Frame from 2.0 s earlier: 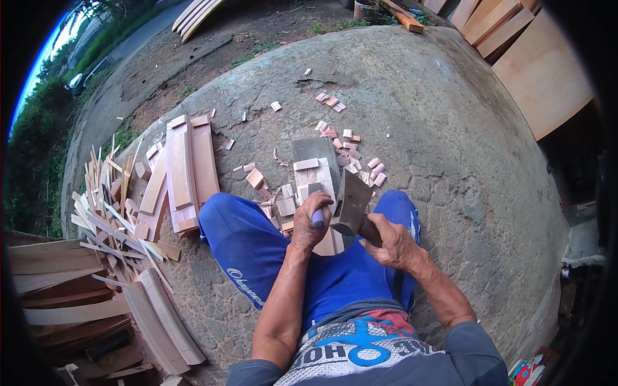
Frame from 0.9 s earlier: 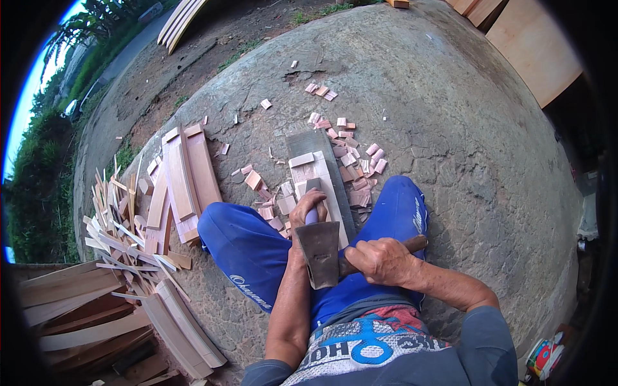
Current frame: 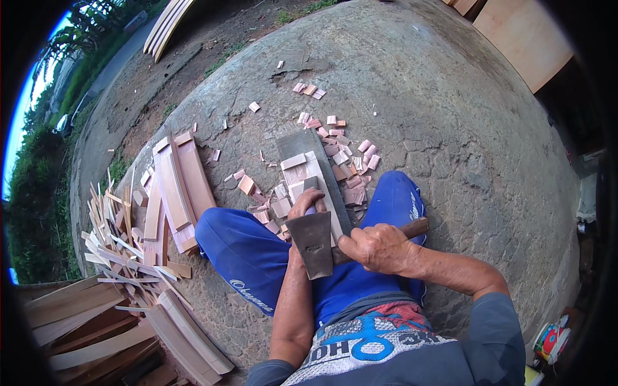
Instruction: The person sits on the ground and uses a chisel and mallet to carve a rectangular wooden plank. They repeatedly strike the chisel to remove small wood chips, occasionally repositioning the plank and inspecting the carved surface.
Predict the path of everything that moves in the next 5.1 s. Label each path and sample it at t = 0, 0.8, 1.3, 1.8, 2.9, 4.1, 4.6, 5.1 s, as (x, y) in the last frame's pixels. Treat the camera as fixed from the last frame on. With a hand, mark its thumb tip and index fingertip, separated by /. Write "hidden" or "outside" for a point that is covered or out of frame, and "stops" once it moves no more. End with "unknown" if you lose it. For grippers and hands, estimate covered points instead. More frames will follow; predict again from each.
hatchet with wooden handle: (336, 247) (339, 254) (360, 188) (383, 194) outside (347, 153) (352, 133) (302, 134)
chisel with purple handle: (311, 198) (314, 201) (254, 153) (271, 141) (286, 141) (282, 141) (285, 142) (279, 147)
left hand: (321, 203)/(321, 194) (326, 201)/(322, 190) (260, 142)/(252, 134) (287, 126)/(283, 145) (303, 130)/(294, 146) (300, 127)/(293, 144) (302, 127)/(294, 145) (309, 129)/(307, 128)
right hand: (353, 247)/(356, 245) (361, 251)/(359, 247) (361, 213)/(367, 194) (368, 212)/(371, 196) (391, 4)/outside (348, 180)/(348, 151) (349, 163)/(348, 135) (331, 146)/(318, 114)

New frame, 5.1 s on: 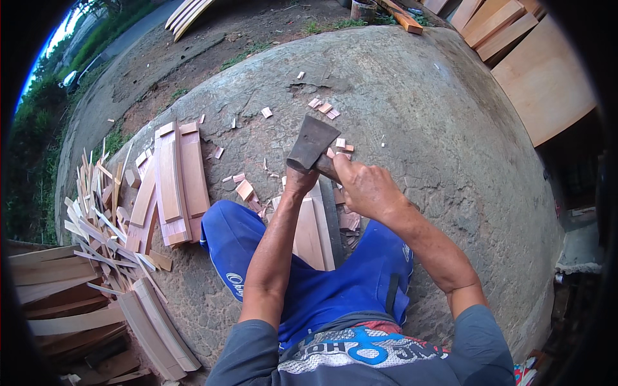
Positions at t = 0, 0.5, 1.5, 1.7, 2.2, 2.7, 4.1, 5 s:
hatchet with wooden handle: (324, 159) (376, 185) (328, 159) (338, 166) (340, 171) (319, 169) (385, 214) (383, 205)
chisel with purple handle: (293, 163) (285, 166) (273, 161) (270, 160) (289, 161) (277, 166) (370, 213) (367, 204)
notched wooden plank: (311, 224) (311, 224) (311, 224) (311, 224) (311, 224) (311, 224) (313, 222) (313, 211)
left hand: (326, 152)/(324, 151) (295, 147)/(294, 162) (322, 151)/(325, 146) (280, 139)/(279, 156) (306, 154)/(296, 164) (292, 155)/(291, 159) (325, 225)/(298, 207) (326, 218)/(301, 206)
right hand: (349, 176)/(345, 144) (375, 209)/(378, 185) (351, 183)/(346, 157) (347, 194)/(348, 162) (343, 198)/(347, 168) (337, 195)/(337, 177) (389, 231)/(395, 219) (381, 217)/(390, 210)

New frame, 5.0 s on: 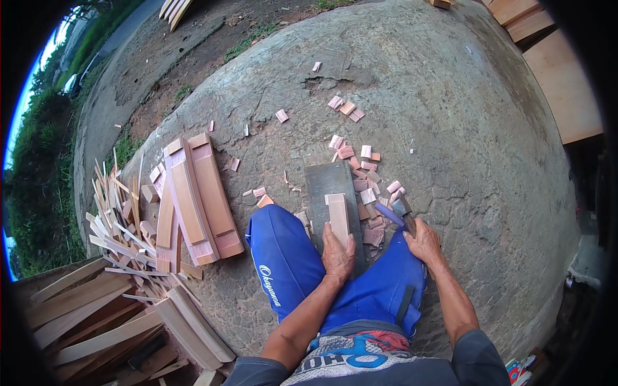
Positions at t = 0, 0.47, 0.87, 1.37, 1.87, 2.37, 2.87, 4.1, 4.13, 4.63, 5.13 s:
hatchet with wooden handle: (408, 220) (368, 221) (381, 243) (402, 260) (398, 261) (391, 260) (374, 255) (323, 224) (320, 223) (349, 222) (355, 227)
chisel with purple handle: (393, 217) (331, 223) (281, 209) (298, 203) (305, 200) (307, 198) (312, 210) hidden hidden (291, 205) (300, 197)
notched wooden plank: (338, 230) (333, 244) stops
left hand: (350, 235)/(325, 221) (324, 223)/(327, 199) (297, 198)/(290, 197) (309, 185)/(312, 189) (322, 186)/(323, 202) (325, 184)/(326, 200) (328, 197)/(324, 214) (338, 193)/(337, 182) (339, 195)/(337, 183) (307, 191)/(308, 207) (317, 182)/(318, 201)
right hand: (406, 233)/(415, 225) (355, 242)/(361, 219) (365, 267)/(371, 244) (385, 279)/(392, 258) (382, 280)/(389, 260) (375, 281)/(382, 259) (360, 276)/(366, 248) (354, 235)/(342, 219) (354, 238)/(342, 223) (364, 244)/(361, 223) (361, 249)/(361, 225)

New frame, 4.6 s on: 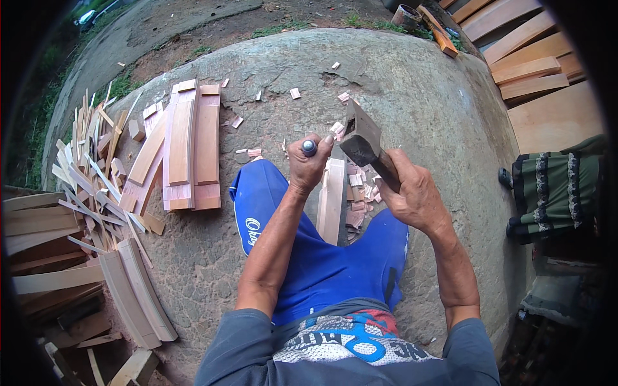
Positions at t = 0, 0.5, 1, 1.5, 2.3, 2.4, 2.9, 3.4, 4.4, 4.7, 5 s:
hatchet with wooden handle: (375, 157) (376, 165) (367, 142) (369, 161) (354, 139) (350, 149) (354, 143) (362, 154) (360, 153) (358, 157) (354, 159)
chisel with purple handle: (309, 150) (320, 144) (317, 144) (321, 146) hidden hidden hidden (330, 157) hidden hidden hidden
left hand: (328, 139)/(324, 155) (340, 134)/(334, 151) (340, 141)/(338, 143) (336, 136)/(330, 149) (344, 141)/(342, 137) (347, 144)/(348, 138) (356, 143)/(356, 140) (349, 150)/(346, 153) (357, 155)/(356, 149) (357, 155)/(356, 148) (355, 158)/(354, 154)
right hand: (383, 180)/(385, 159) (378, 187)/(381, 164) (377, 175)/(378, 141) (374, 183)/(374, 157) (373, 163)/(371, 146) (375, 165)/(371, 145) (380, 163)/(377, 146) (377, 177)/(378, 160) (379, 177)/(375, 152) (376, 180)/(375, 156) (373, 183)/(372, 161)

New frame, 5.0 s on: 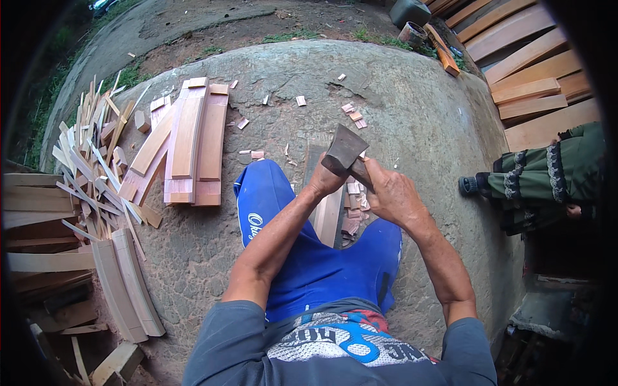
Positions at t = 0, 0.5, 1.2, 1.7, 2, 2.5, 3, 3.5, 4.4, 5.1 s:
hatchet with wooden handle: (355, 164) (375, 167) (361, 155) (371, 162) (351, 157) (359, 154) (360, 157) (364, 156) (375, 166) (356, 167)
chisel with purple handle: hidden (327, 149) (327, 148) (327, 147) hidden hidden hidden hidden (343, 163) (333, 159)
left hand: (355, 164)/(355, 160) (344, 144)/(333, 159) (354, 151)/(355, 149) (344, 144)/(336, 157) (347, 151)/(348, 147) (358, 153)/(356, 147) (360, 159)/(361, 153) (358, 159)/(363, 148) (360, 165)/(357, 164) (356, 169)/(357, 164)
right hand: (372, 188)/(372, 167) (374, 188)/(379, 169) (380, 177)/(379, 158) (376, 184)/(378, 160) (371, 177)/(367, 154) (376, 175)/(376, 157) (376, 176)/(378, 161) (375, 178)/(377, 163) (374, 192)/(377, 172) (372, 195)/(374, 174)

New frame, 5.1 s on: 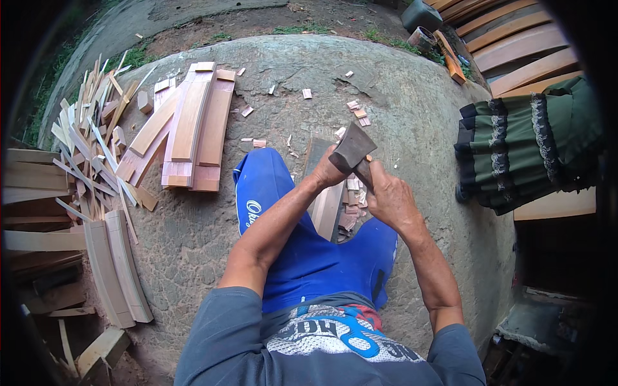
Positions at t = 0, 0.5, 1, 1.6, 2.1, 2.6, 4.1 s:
hatchet with wooden handle: (360, 162) (379, 176) (395, 218) (386, 238) (388, 231) (358, 191) (339, 191)
chisel with purple handle: (339, 152) (331, 147) (381, 207) (375, 231) (376, 224) (356, 175) (332, 191)
left hand: (359, 165)/(360, 160) (340, 118)/(338, 136) (318, 167)/(315, 166) (296, 154)/(296, 156) (321, 179)/(318, 188) (339, 190)/(319, 185) (311, 174)/(308, 176)
right hand: (374, 191)/(378, 170) (363, 189)/(372, 175) (383, 228)/(391, 216) (377, 247)/(386, 241) (379, 240)/(388, 234) (354, 191)/(360, 192) (295, 212)/(320, 199)

